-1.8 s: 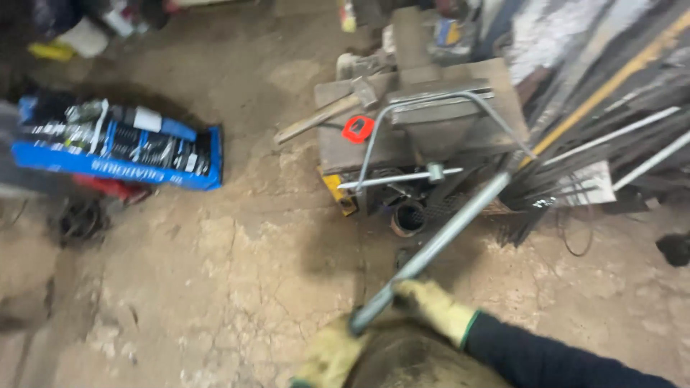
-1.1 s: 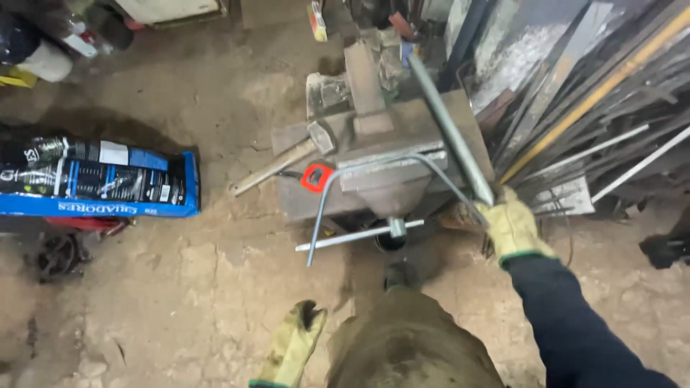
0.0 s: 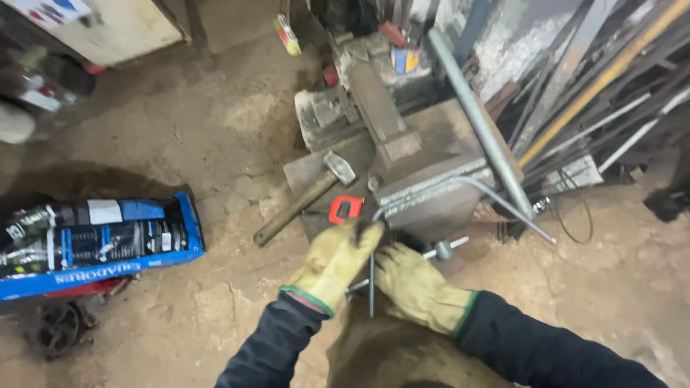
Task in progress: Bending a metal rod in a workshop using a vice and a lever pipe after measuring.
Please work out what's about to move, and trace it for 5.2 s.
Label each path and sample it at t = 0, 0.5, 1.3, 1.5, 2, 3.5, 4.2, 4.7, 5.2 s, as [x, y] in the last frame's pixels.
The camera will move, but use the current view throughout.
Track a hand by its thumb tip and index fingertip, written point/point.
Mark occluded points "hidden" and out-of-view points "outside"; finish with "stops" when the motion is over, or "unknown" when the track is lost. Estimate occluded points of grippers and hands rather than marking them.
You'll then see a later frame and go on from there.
U-shaped bent metal rod: [424, 191] [441, 194] outside outside outside outside outside outside outside
steel vice handle: [408, 265] [438, 272] hidden hidden hidden hidden hidden hidden hidden
left hand: [370, 228]/[359, 228] [423, 207]/[410, 218] outside outside outside outside outside outside outside
right hand: [388, 306]/[377, 268] [466, 295]/[467, 291] outside outside outside outside outside outside outside

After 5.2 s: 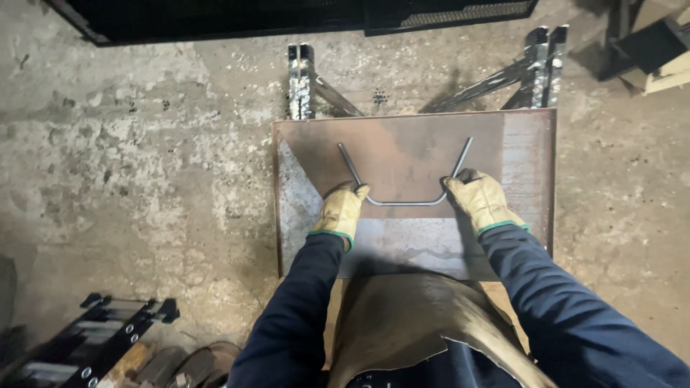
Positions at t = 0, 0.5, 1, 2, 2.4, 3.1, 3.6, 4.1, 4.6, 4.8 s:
U-shaped bent metal rod: [406, 204] [405, 203] [404, 202] [406, 205] [405, 207] [399, 208] [399, 210] [399, 211] [398, 208] [399, 232]
left hand: [368, 186]/[349, 191] [369, 182]/[354, 204] [362, 184]/[351, 208] [367, 183]/[362, 199] [362, 186]/[355, 203] [357, 188]/[350, 213] [356, 190]/[352, 205] [361, 193]/[348, 209] [369, 207]/[362, 217] [374, 244]/[342, 226]
right hand: [446, 181]/[455, 187] [443, 180]/[456, 187] [441, 187]/[453, 192] [443, 192]/[456, 194] [445, 190]/[447, 200] [458, 181]/[457, 200] [458, 180]/[462, 193] [439, 174]/[455, 187] [430, 178]/[452, 175] [412, 218]/[423, 217]

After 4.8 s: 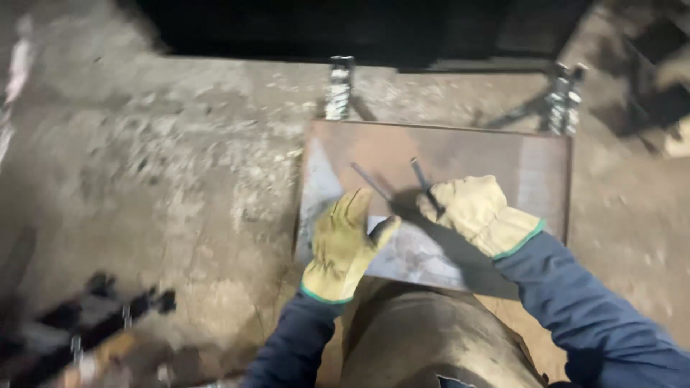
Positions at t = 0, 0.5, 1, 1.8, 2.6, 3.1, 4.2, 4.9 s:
U-shaped bent metal rod: [415, 216] [301, 318] outside outside outside outside outside outside
left hand: [392, 214]/[367, 195] [288, 371]/[280, 379] outside outside outside outside outside outside
right hand: [429, 204]/[439, 206] [334, 304]/[323, 274] outside outside outside outside outside outside

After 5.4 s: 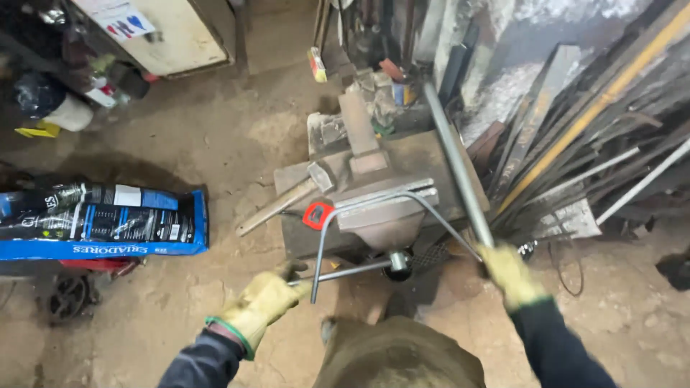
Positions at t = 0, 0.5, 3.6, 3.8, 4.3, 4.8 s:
straight galvanized steel pipe: [460, 172] [520, 261] [328, 376] [402, 300] [447, 227] [449, 136]
steel vice handle: [347, 272] [357, 254] stops
left hand: [311, 284]/[307, 278] [262, 275]/[289, 277] outside outside/[334, 375] [311, 317]/[309, 309] [300, 280]/[299, 280]
right hand: [474, 249]/[478, 259] [501, 357]/[506, 354] [352, 358]/[345, 359] [361, 345]/[359, 344] [441, 267]/[455, 266] [458, 211]/[481, 206]

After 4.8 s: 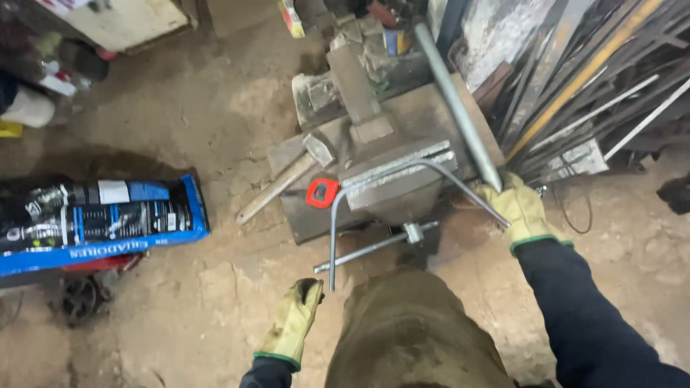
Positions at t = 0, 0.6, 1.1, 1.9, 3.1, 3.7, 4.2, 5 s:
straight galvanized steel pipe: [458, 108] [443, 159] [443, 159] [443, 159] hidden hidden hidden hidden
U-shaped bent metal rod: [381, 175] [381, 175] [377, 198] [433, 386] outside outside outside outside
steel vice handle: [375, 247] [364, 253] [396, 273] hidden hidden hidden hidden hidden
left hand: [316, 287]/[314, 285] [316, 207]/[312, 202] [343, 206]/[328, 220] outside outside outside outside outside
right hand: [476, 190]/[498, 180] [365, 284]/[373, 252] [351, 280]/[358, 272] outside outside outside outside outside

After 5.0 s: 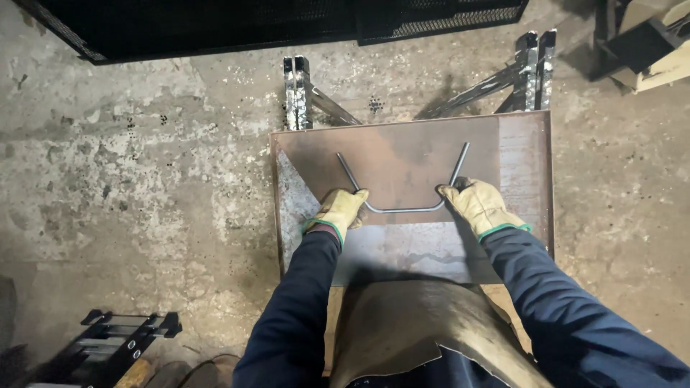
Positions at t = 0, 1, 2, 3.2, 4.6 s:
U-shaped bent metal rod: [405, 210] [407, 208] [409, 205] [407, 210] [497, 210]
left hand: [367, 190]/[363, 212] [367, 188]/[365, 209] [356, 184]/[355, 208] [373, 193]/[361, 217] [528, 337]/[504, 331]
right hand: [442, 188]/[454, 186] [444, 188]/[454, 186] [456, 186]/[456, 197] [450, 188]/[465, 189] [566, 149]/[547, 166]

